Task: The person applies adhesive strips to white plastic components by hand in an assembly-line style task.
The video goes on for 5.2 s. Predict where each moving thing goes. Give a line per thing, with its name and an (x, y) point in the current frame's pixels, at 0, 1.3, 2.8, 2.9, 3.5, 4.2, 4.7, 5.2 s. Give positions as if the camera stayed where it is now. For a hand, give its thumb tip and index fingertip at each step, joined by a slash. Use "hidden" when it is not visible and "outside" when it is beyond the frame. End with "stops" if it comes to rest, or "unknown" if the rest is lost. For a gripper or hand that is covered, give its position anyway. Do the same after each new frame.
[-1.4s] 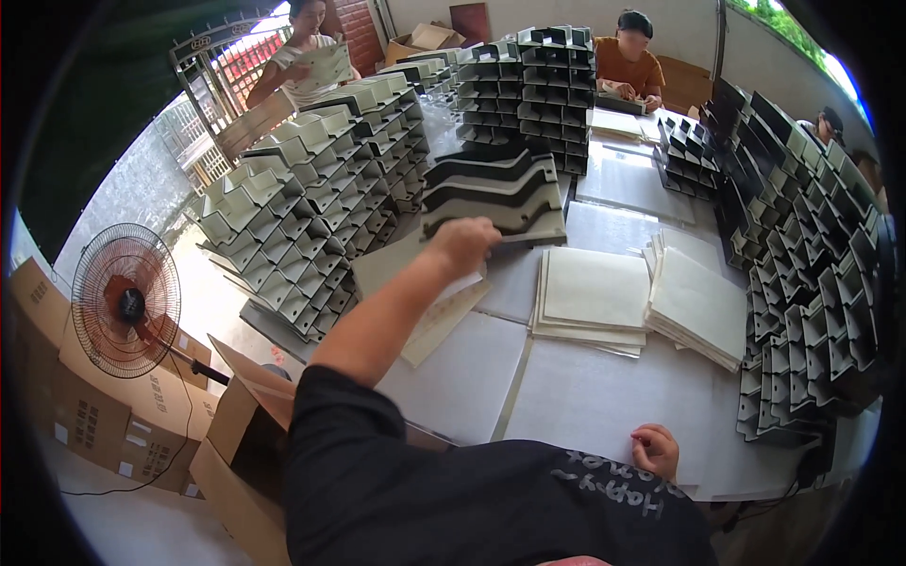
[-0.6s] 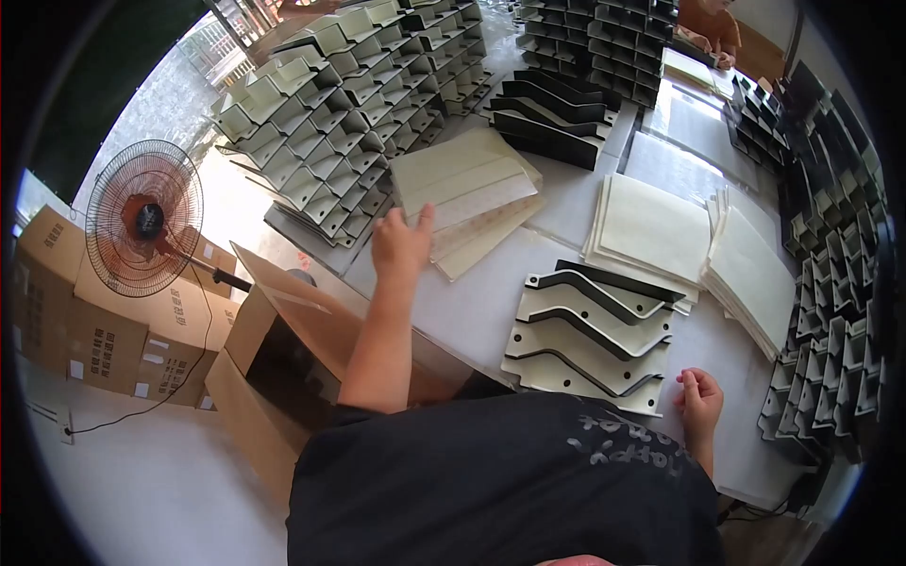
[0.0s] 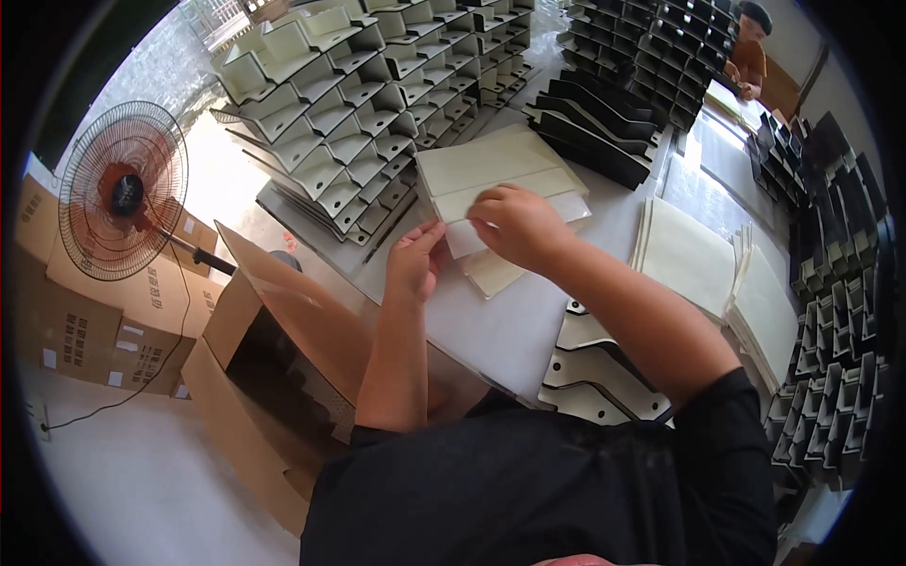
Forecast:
cream adhesive strip: (503, 192) hidden (655, 305) (654, 307) (646, 317) (648, 313) (655, 309) (658, 309)
left hand: (438, 224)/(440, 218) (593, 202)/(598, 203) (588, 280)/(590, 270) (588, 281)/(589, 271) (591, 290)/(597, 270) (592, 287)/(602, 273) (591, 284)/(600, 272) (598, 284)/(600, 274)
right hand: (484, 228)/(479, 221) (746, 263)/(753, 261) (711, 342)/(714, 334) (709, 342)/(712, 334) (705, 347)/(708, 338) (713, 346)/(715, 334) stops

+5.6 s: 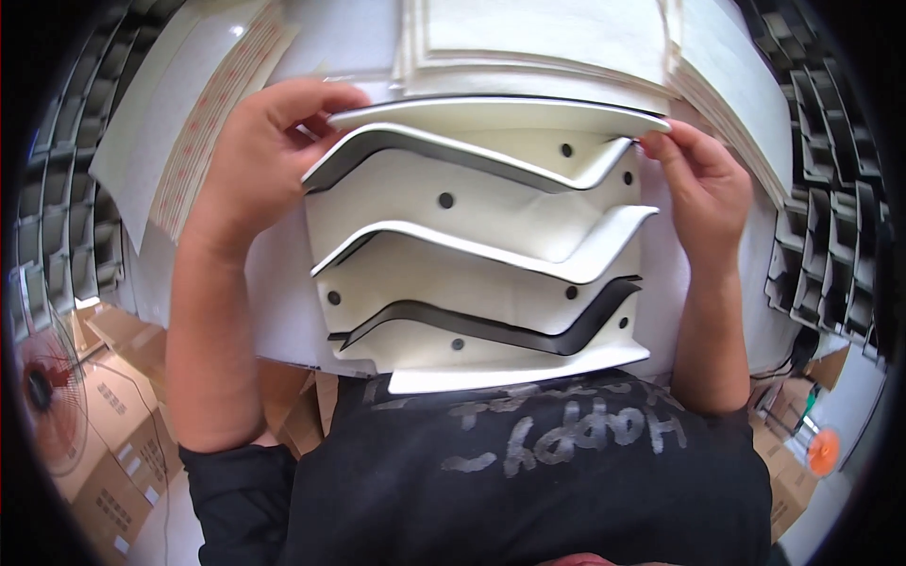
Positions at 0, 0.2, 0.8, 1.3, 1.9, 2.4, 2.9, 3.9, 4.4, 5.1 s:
black and cream ribbed plastic component: (481, 248) (481, 244) (514, 240) (500, 235) (484, 220) (475, 225) (475, 214) (473, 228) stops
cream adhesive strip: (503, 115) (495, 115) (547, 116) (569, 112) (496, 113) (439, 123) (492, 123) (512, 117) stops
backing sheet of cream strips: (545, 31) (545, 31) (545, 31) (545, 31) (545, 31) (545, 31) (545, 31) (545, 31) outside outside
left hand: (355, 135)/(364, 104) (350, 101)/(398, 62) (550, 113)/(547, 106) (581, 125)/(544, 112) (325, 105)/(358, 61) (376, 137)/(388, 111) (375, 132)/(387, 110) (416, 49)/(416, 57) (463, 28)/(441, 14) (416, 11)/outside
right hand: (656, 138)/(655, 121) (646, 137)/(646, 123) (637, 131)/(633, 120) (609, 134)/(606, 109) (634, 126)/(592, 89) (418, 133)/(466, 117) (578, 139)/(577, 121) (532, 66)/(522, 47) (480, 32)/(476, 24) (420, 6)/(443, 12)

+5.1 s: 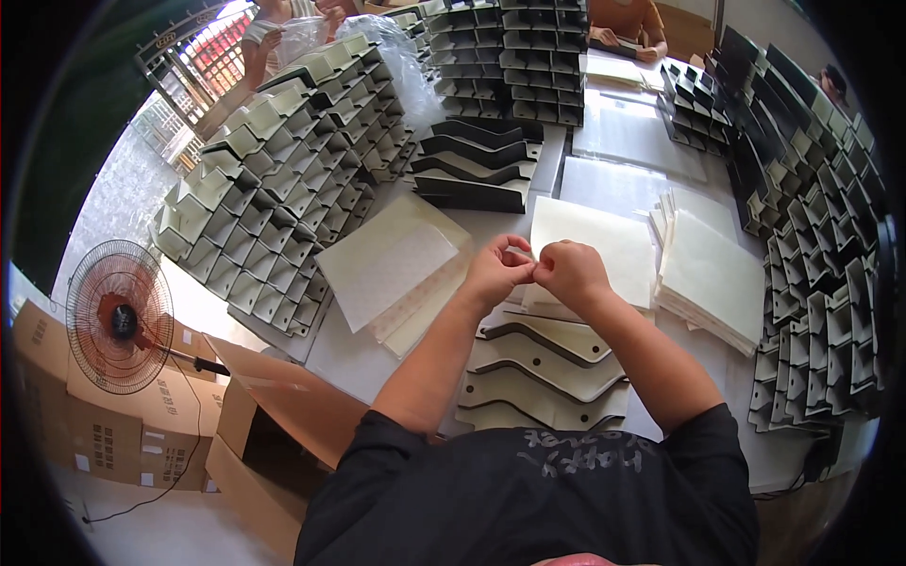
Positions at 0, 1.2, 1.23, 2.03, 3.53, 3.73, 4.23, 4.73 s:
cream adhesive strip: (587, 293) (574, 299) (568, 296) (533, 331) (535, 362) (539, 360) (546, 352) (543, 351)
backing sheet of cream strips: (595, 252) (567, 243) stops
left hand: (537, 267)/(529, 249) (546, 290)/(554, 246) (530, 284)/(536, 243) (503, 208)/(475, 251) (478, 341)/(478, 328) (490, 347)/(488, 329) (497, 340)/(485, 326) (496, 338)/(490, 328)
right hand: (539, 265)/(549, 268) (601, 309)/(607, 282) (608, 314)/(615, 300) (564, 400)/(595, 407) (594, 375)/(602, 376) (593, 378)/(601, 381) (599, 370)/(606, 372) (600, 368)/(607, 371)

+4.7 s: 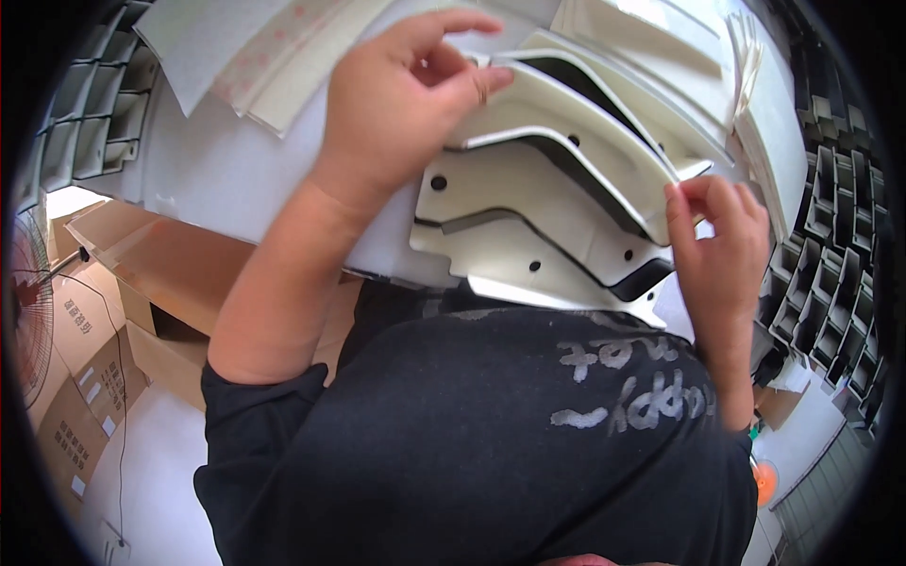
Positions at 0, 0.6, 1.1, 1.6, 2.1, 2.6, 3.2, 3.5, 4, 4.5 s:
black and cream ribbed plastic component: (559, 184) (559, 184) (559, 184) (559, 184) (559, 184) (578, 201) (601, 196) (592, 191) (605, 200) (604, 189)
cream adhesive strip: (595, 130) (585, 135) (599, 124) (617, 146) (662, 150) (666, 160) (697, 197) (697, 191) (715, 190) (679, 143)
left hand: (496, 82)/(484, 61) (508, 60)/(504, 63) (528, 71)/(511, 62) (595, 64)/(590, 50) (618, 120)/(616, 104) (595, 125)/(615, 115) (635, 166)/(636, 151) (639, 172)/(640, 148) (661, 184)/(653, 165) (668, 168)/(642, 154)
right hand: (677, 193)/(689, 204) (680, 185)/(691, 192) (662, 189)/(676, 195) (656, 192)/(665, 185) (670, 201)/(687, 178) (667, 193)/(678, 181) (685, 203)/(706, 182) (681, 184)/(681, 173) (686, 170)/(682, 158) (688, 163)/(687, 149)

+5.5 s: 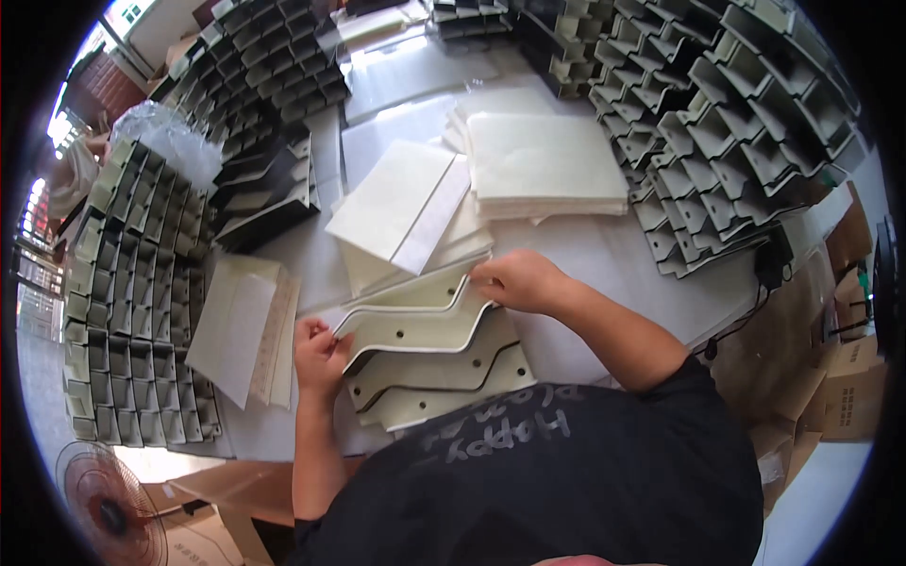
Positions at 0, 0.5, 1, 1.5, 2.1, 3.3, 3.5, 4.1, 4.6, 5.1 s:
black and cream ribbed plastic component: (429, 344) (419, 342) (419, 342) (419, 342) (419, 342) (419, 342) (419, 342) (419, 342) (419, 342) (404, 359)
cream adhesive strip: hidden hidden hidden (513, 195) (700, 201) (390, 377) (395, 371) (395, 363) (390, 362) (388, 379)
backing sheet of cream strips: (546, 158) (546, 158) (546, 158) (544, 160) (544, 152) (514, 172) stops
left hand: (344, 338)/(339, 336) (398, 233)/(403, 224) (483, 185)/(484, 194) (471, 201)/(473, 209) (508, 200)/(502, 194) (328, 379)/(320, 375) (344, 374)/(336, 369) (345, 368)/(333, 353) (341, 367)/(331, 354) (333, 375)/(334, 365)
right hand: (484, 283)/(483, 273) (511, 185)/(510, 176) (499, 184)/(499, 180) (503, 171)/(502, 176) (765, 249)/(761, 223) (441, 377)/(448, 370) (446, 375)/(454, 370) (448, 360)/(458, 356) (443, 359)/(454, 356) (447, 376)/(454, 376)

